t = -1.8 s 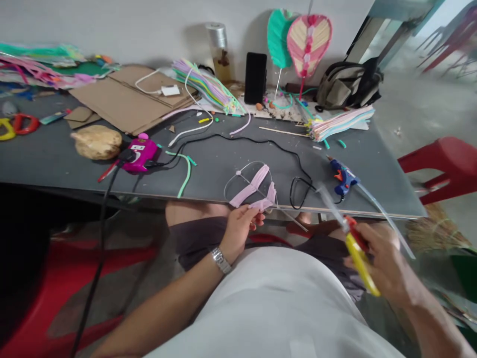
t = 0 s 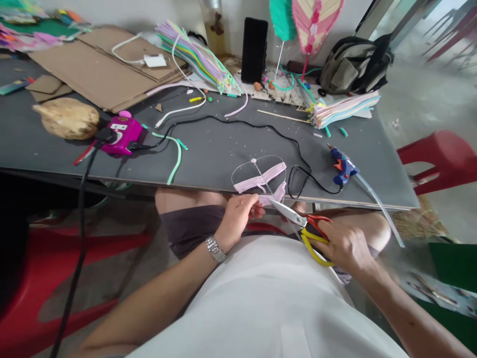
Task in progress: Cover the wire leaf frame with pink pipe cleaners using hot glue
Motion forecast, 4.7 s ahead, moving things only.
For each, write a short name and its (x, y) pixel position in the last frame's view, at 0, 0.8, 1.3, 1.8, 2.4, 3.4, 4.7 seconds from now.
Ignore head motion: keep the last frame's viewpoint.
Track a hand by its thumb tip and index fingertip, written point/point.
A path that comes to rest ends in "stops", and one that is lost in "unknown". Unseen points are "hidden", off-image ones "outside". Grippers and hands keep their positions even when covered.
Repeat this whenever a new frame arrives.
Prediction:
wire leaf frame with pink pipe cleaners: (261, 182) (255, 173) (253, 175) (254, 176) (249, 156) (277, 155) (282, 163)
scissors with yellow and red handles: (306, 227) (352, 194) (385, 171) stops
left hand: (261, 194)/(263, 209) (259, 190)/(258, 202) (258, 191)/(257, 204) (257, 191)/(256, 202) (254, 181)/(262, 187) (277, 191)/(273, 197) (283, 197)/(280, 203)

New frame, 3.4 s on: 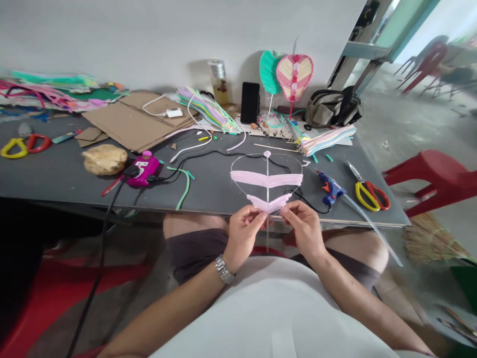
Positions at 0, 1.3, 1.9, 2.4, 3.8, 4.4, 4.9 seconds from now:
wire leaf frame with pink pipe cleaners: (268, 182) (272, 189) (268, 191) (269, 189) (270, 193) stops
left hand: (269, 213)/(267, 218) (274, 217)/(272, 223) (273, 212)/(271, 222) (247, 179)/(248, 179) (273, 199)/(271, 204) stops
right hand: (280, 209)/(283, 212) (281, 206)/(286, 213) (282, 205)/(284, 213) (281, 203)/(284, 210) (301, 197)/(301, 194) (303, 196)/(302, 193) (306, 193)/(305, 197)

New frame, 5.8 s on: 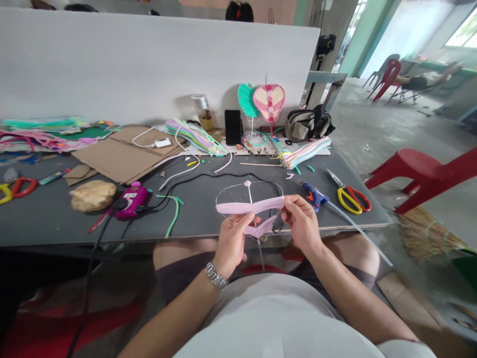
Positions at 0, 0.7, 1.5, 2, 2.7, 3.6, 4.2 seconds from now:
wire leaf frame with pink pipe cleaners: (252, 208) (251, 209) (248, 210) (247, 219) (255, 234) (258, 235) (244, 211)
left hand: (256, 213)/(256, 218) (257, 214)/(259, 221) (252, 213)/(253, 217) (204, 207)/(211, 200) (254, 208)/(250, 211) (254, 207)/(248, 212) (217, 207)/(221, 206)
right hand: (284, 201)/(284, 205) (279, 204)/(280, 208) (277, 206)/(279, 210) (268, 199)/(270, 205) (256, 208)/(260, 213) (257, 210)/(259, 214) (237, 196)/(236, 197)

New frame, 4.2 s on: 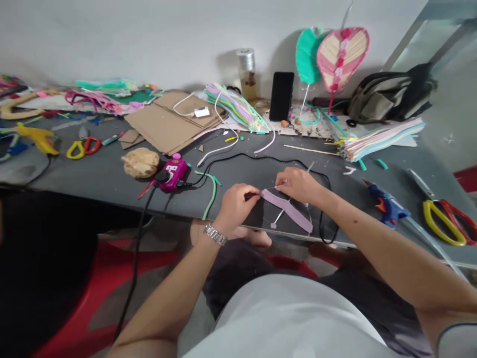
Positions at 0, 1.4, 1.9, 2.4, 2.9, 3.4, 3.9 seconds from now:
left hand: (257, 196)/(261, 195) (260, 193)/(261, 194) (261, 190)/(263, 190) (265, 187)/(264, 189) (268, 183)/(265, 190) (270, 179)/(264, 186) (268, 182)/(261, 190)

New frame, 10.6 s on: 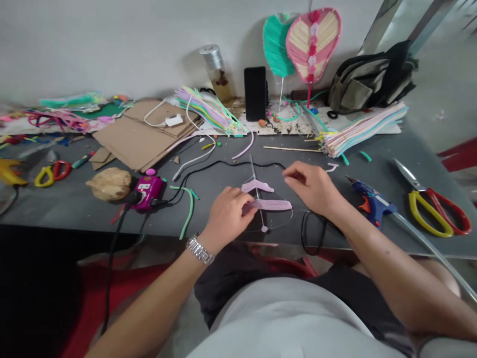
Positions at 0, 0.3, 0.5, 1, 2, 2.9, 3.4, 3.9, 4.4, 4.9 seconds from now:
left hand: (254, 207)/(252, 207) (242, 200)/(245, 201) (225, 201)/(231, 201) (237, 221)/(240, 214) (290, 191)/(287, 193) (284, 194)/(287, 198) (286, 193)/(286, 197) (287, 195)/(287, 198) (280, 192)/(285, 195) (283, 193)/(287, 197)
right hand: (285, 183)/(282, 181) (293, 211)/(293, 207) (293, 212)/(291, 205) (293, 211)/(291, 209) (290, 196)/(296, 195) (292, 202)/(295, 201) (291, 201)/(293, 198) (295, 205)/(295, 202) (289, 200)/(291, 196) (294, 203)/(293, 200)

